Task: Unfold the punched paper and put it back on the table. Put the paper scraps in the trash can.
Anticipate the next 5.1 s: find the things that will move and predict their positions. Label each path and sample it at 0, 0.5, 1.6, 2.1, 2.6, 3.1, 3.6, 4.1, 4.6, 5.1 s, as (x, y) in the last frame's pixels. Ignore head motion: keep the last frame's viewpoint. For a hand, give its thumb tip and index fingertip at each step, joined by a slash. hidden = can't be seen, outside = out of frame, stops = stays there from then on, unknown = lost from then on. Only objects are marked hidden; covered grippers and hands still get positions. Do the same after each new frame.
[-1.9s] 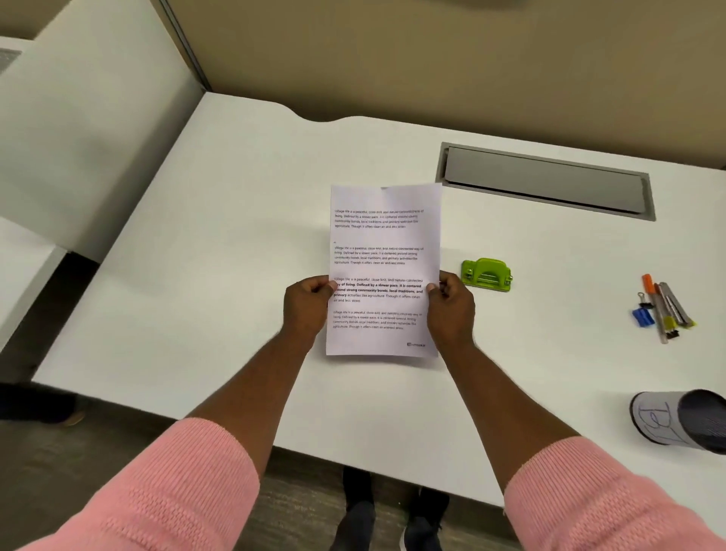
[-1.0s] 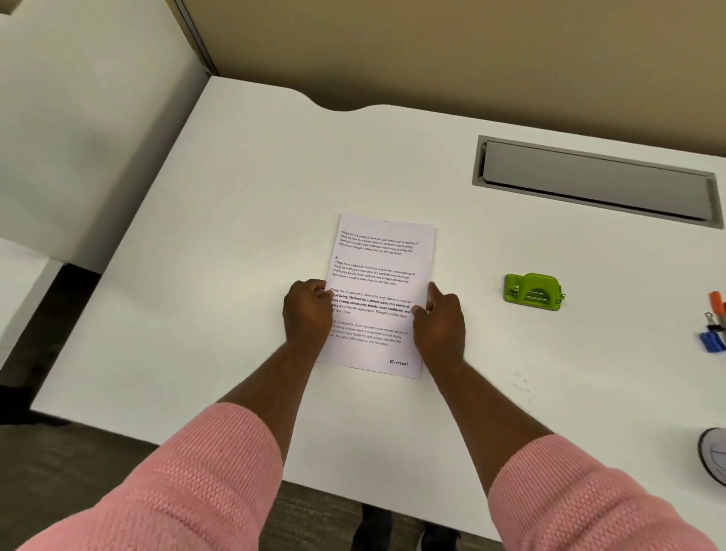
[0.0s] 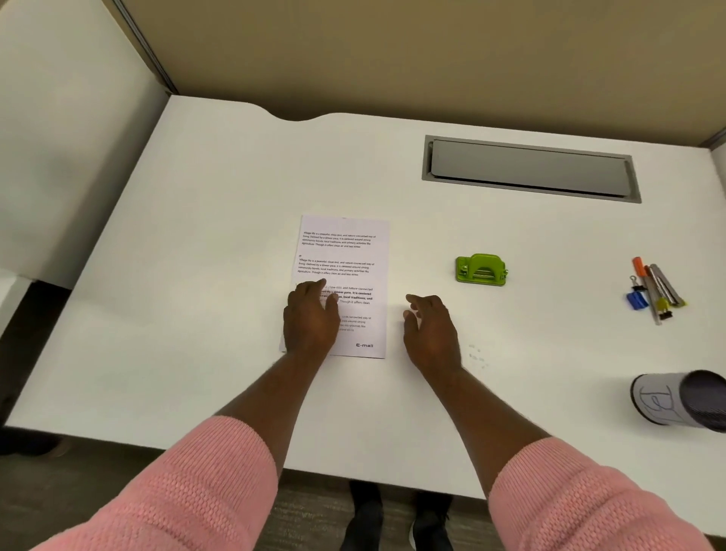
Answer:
left hand: (335, 299)/(325, 284) (426, 353)/(432, 326) (448, 375)/(445, 340) (448, 376)/(446, 341) (449, 376)/(447, 341) (451, 376)/(446, 341) (508, 381)/(503, 344) (595, 404)/(592, 361) (597, 409)/(592, 366) (602, 408)/(596, 365)
right hand: (413, 316)/(411, 300) (493, 362)/(481, 338) (496, 383)/(482, 355) (474, 387)/(464, 375) (491, 384)/(477, 380) (487, 384)/(476, 382) (529, 381)/(523, 371) (664, 375)/(672, 364) outside/(719, 387) outside/(718, 389)

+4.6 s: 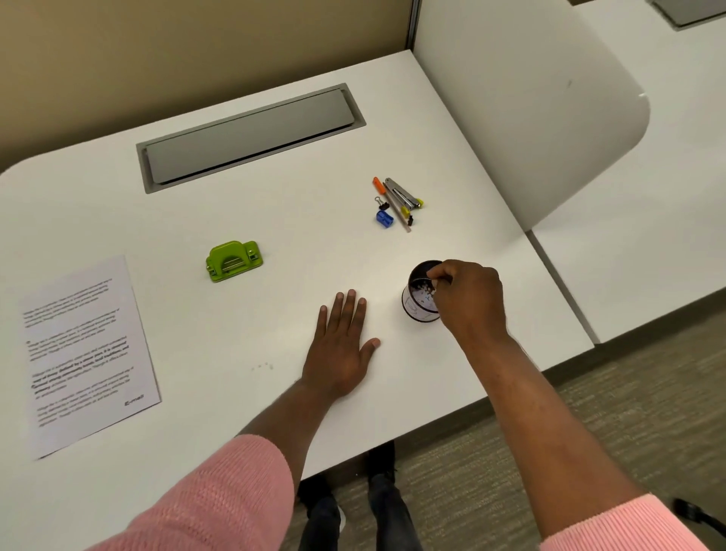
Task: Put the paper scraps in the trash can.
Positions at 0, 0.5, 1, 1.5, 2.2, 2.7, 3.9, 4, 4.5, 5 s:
left hand: (373, 338)/(359, 301) (373, 337)/(359, 299) (282, 363)/(270, 336) (244, 373)/(247, 369) (246, 367)/(252, 371) (238, 382)/(250, 374) (417, 278)/(433, 275) (420, 275)/(435, 274) (421, 283)/(424, 271) (306, 353)/(297, 330)
right hand: (445, 282)/(428, 274) (437, 282)/(423, 278) (317, 329)/(305, 323) (270, 369)/(272, 358) (274, 362)/(276, 370) (287, 375)/(278, 366) (454, 285)/(437, 276) (454, 282)/(439, 275) (451, 281)/(440, 270) (332, 341)/(325, 337)

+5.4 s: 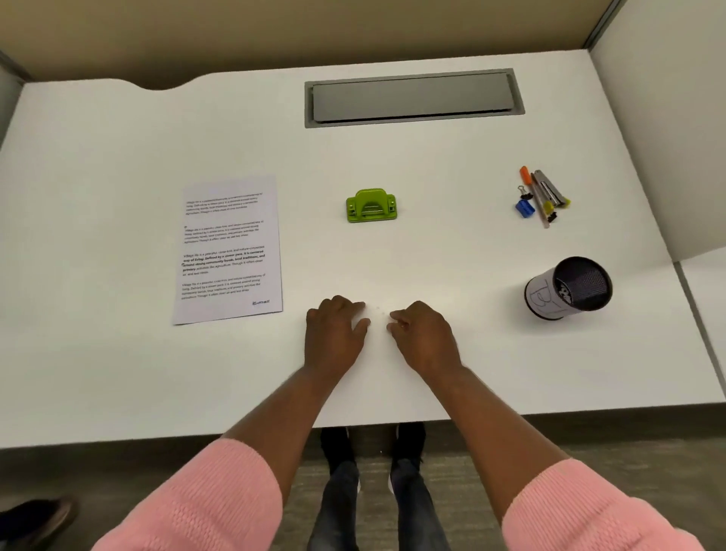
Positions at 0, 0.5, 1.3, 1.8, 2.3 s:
left hand: (363, 319)/(359, 306) (369, 304)/(375, 303) (384, 287)/(385, 290) (529, 256)/(527, 261) (575, 269)/(582, 273)
right hand: (392, 322)/(395, 316) (387, 313)/(390, 323) (442, 302)/(439, 306) (548, 278)/(548, 281) (612, 286)/(599, 276)

